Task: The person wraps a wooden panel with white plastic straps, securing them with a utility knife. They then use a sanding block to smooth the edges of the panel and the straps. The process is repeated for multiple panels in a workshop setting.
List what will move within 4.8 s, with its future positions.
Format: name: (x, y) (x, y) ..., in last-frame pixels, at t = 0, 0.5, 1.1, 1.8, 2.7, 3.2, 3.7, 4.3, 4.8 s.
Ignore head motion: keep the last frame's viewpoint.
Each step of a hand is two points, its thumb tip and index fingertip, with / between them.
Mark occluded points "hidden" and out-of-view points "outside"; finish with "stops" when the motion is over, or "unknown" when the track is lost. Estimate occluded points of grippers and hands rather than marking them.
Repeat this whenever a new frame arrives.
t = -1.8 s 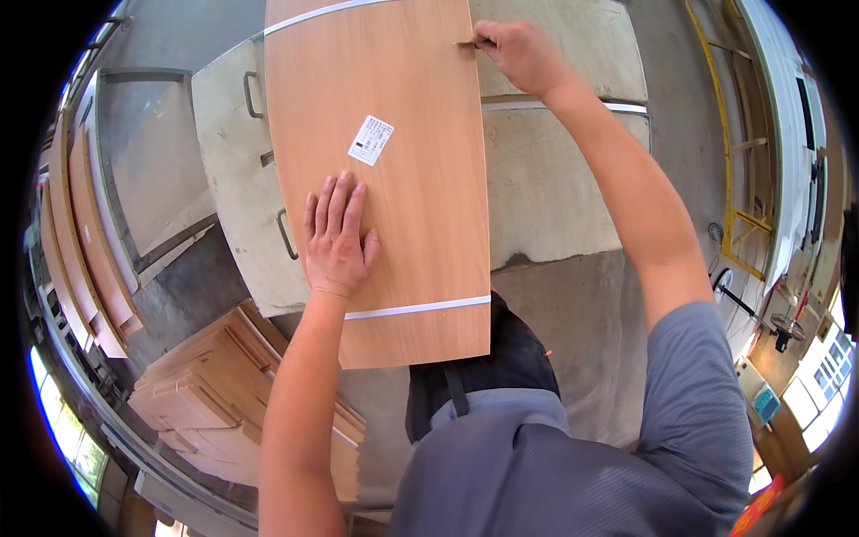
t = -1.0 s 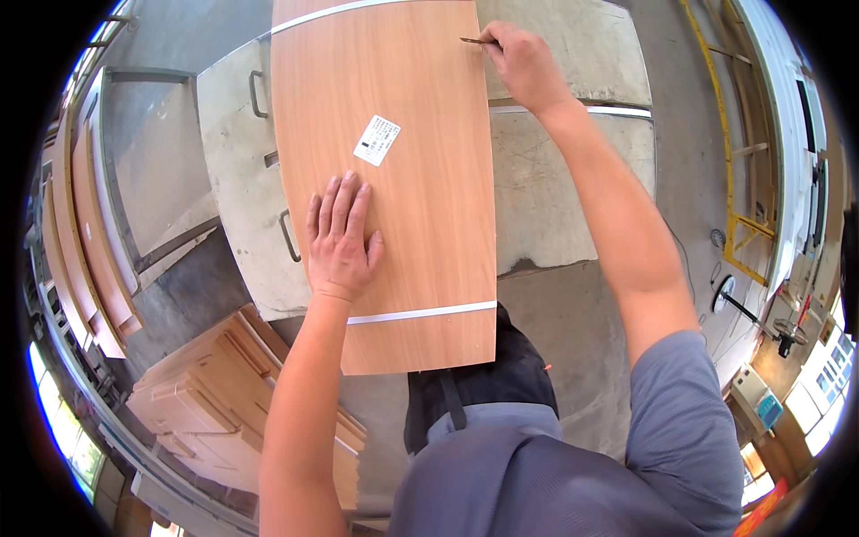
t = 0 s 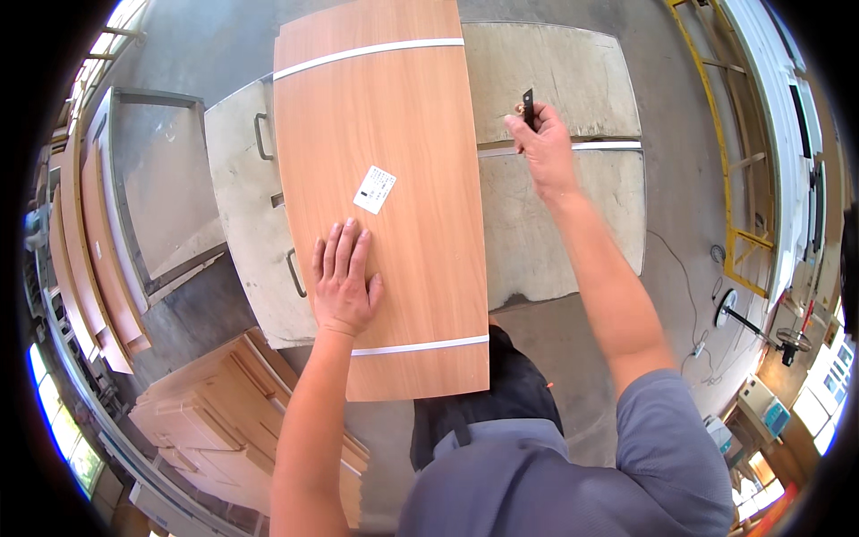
small black utility knife: (529, 110) (488, 93) (492, 99) (484, 72) (502, 235) (502, 229) (503, 192) (504, 322) (499, 233)
left hand: (369, 278)/(363, 232) (371, 282)/(364, 236) (372, 283)/(365, 237) (371, 285)/(364, 240) (369, 270)/(362, 227) (365, 270)/(361, 227) (367, 268)/(364, 225) (365, 266)/(362, 223) (363, 260)/(360, 220)
right hand: (505, 130)/(510, 128) (469, 98)/(471, 105) (471, 106)/(473, 112) (464, 72)/(467, 81) (485, 232)/(491, 247) (483, 221)/(488, 234) (485, 200)/(488, 210) (490, 311)/(494, 320) (469, 250)/(489, 248)

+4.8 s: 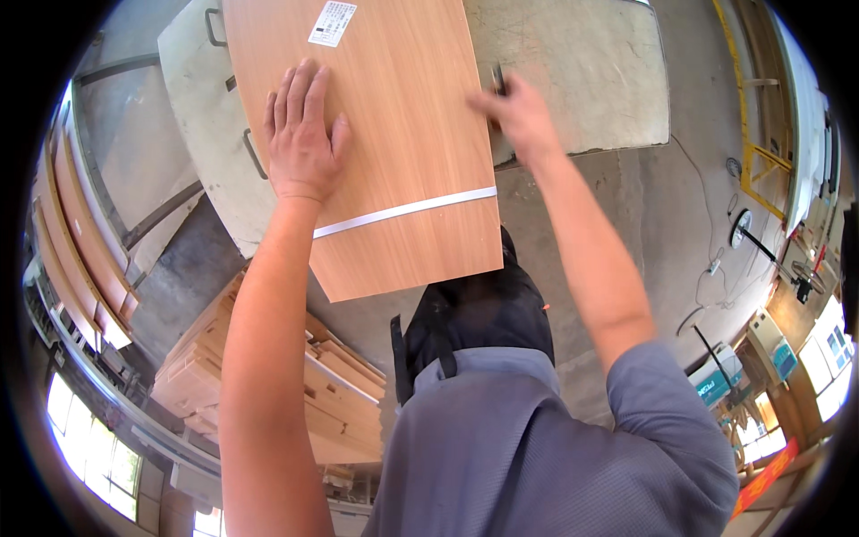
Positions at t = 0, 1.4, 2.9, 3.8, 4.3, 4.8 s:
small black utility knife: (499, 82) outside hidden hidden hidden hidden
left hand: (332, 117)/(324, 68) (346, 142)/(331, 90) (359, 148)/(342, 96) (350, 132)/(336, 86) (369, 114)/(335, 95) (541, 153)/(520, 131)
right hand: (464, 101)/(489, 102) outside outside (690, 65)/(694, 76) (656, 181)/(658, 184) (676, 206)/(675, 203)

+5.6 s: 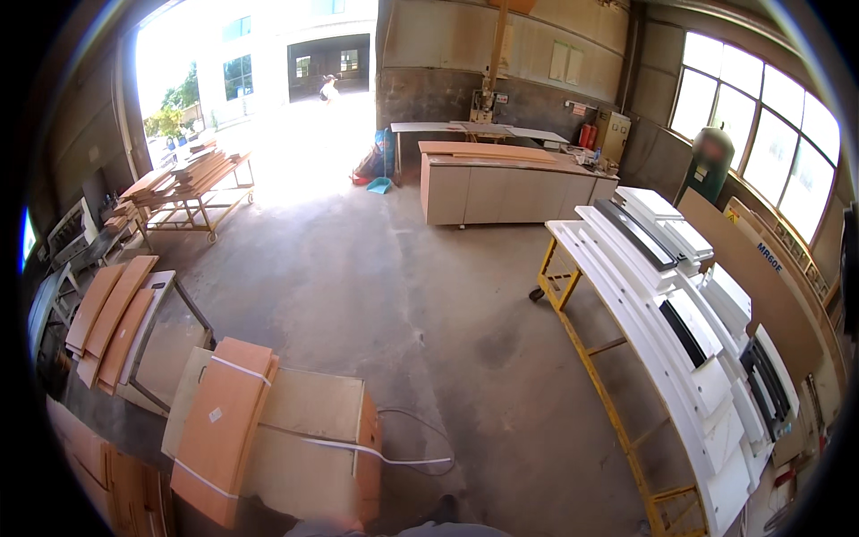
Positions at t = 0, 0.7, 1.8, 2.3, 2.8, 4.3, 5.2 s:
small black utility knife: hidden (579, 417) (508, 238) hidden hidden hidden hidden
long flat dark sanding scraper: hidden hidden hidden hidden hidden (314, 191) (217, 197)
left hand: (343, 505)/(327, 499) (437, 415)/(435, 417) (428, 257)/(426, 262) (444, 240)/(443, 245) (420, 239)/(418, 244) (323, 256)/(326, 259) (205, 269)/(203, 278)
right hand: (552, 534)/outside (576, 406)/(575, 414) (509, 238)/(505, 237) (546, 161)/(544, 161) (511, 265)/(512, 269) (315, 191)/(315, 193) (216, 198)/(212, 200)

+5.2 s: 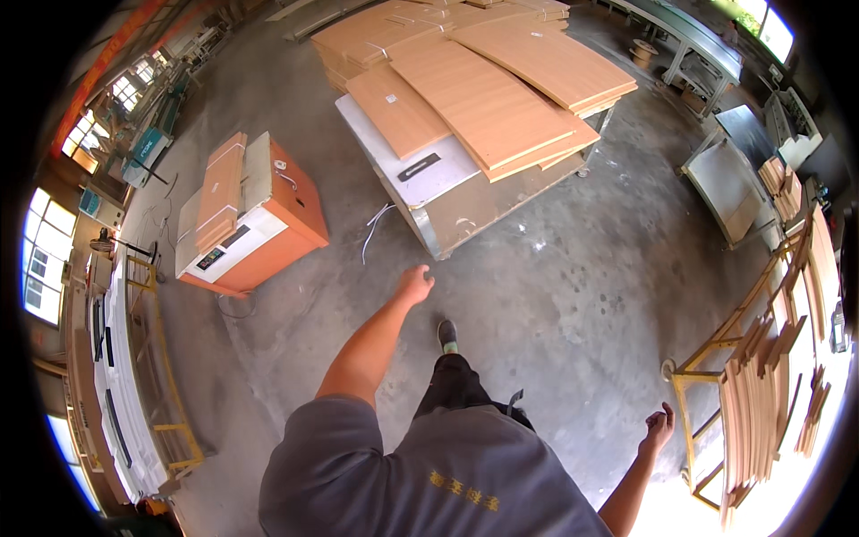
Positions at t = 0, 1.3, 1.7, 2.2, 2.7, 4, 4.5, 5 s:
long flat dark sanding scraper: (654, 420) (362, 289) (230, 255) (229, 236) (244, 211) (233, 233) (219, 242) (204, 237)
left hand: (432, 281)/(424, 268) (291, 242)/(299, 243) (215, 264)/(212, 260) (216, 259)/(207, 248) (252, 244)/(258, 234) (231, 238)/(235, 237) (220, 246)/(224, 245) (202, 259)/(202, 260)
right hand: (653, 417)/(658, 405) (363, 269)/(373, 265) (233, 263)/(231, 244) (229, 242)/(229, 227) (250, 209)/(241, 209) (240, 224)/(232, 230) (226, 234)/(218, 238) (210, 234)/(202, 232)

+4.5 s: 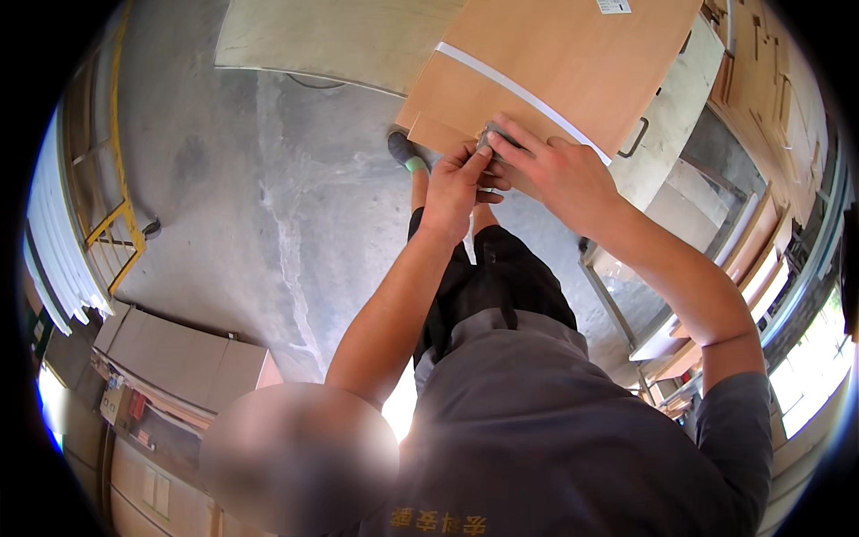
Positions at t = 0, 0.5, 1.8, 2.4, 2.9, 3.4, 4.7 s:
long flat dark sanding scraper: (497, 142) (468, 81) (560, 194) (575, 198) (577, 185) (625, 114) (716, 44)
left hand: (485, 148)/(494, 151) (397, 121)/(383, 104) (457, 173)/(450, 156) outside outside outside outside
right hand: (536, 172)/(506, 139) (496, 106)/(474, 58) (552, 213)/(573, 172) (561, 190)/(599, 173) (568, 173)/(595, 158) (621, 104)/(633, 97) (707, 10)/(692, 12)

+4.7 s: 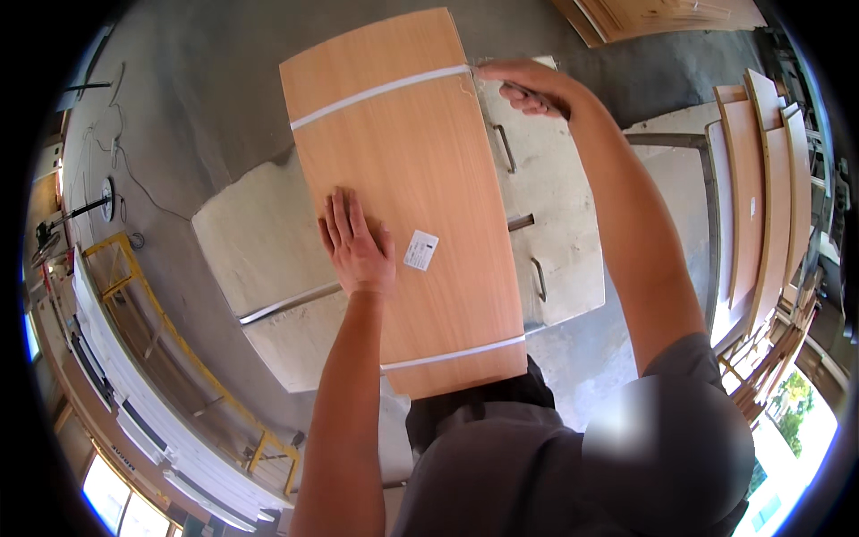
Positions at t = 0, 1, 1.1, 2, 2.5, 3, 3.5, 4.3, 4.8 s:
long flat dark sanding scraper: (526, 93) (550, 338) (552, 325) (482, 81) (474, 55) (463, 15) (322, 53) (306, 61) (308, 86)
left hand: (382, 225)/(351, 191) (371, 217)/(343, 187) (371, 218)/(343, 188) (384, 230)/(353, 197) (388, 231)/(357, 197) (397, 233)/(364, 197) stops
right hand: (481, 77)/(481, 86) (538, 347)/(534, 312) (540, 335)/(539, 299) (474, 102)/(488, 64) (458, 57)/(473, 39) (461, 29)/(443, 8) (333, 59)/(311, 49) (323, 60)/(290, 75) (327, 97)/(294, 85)

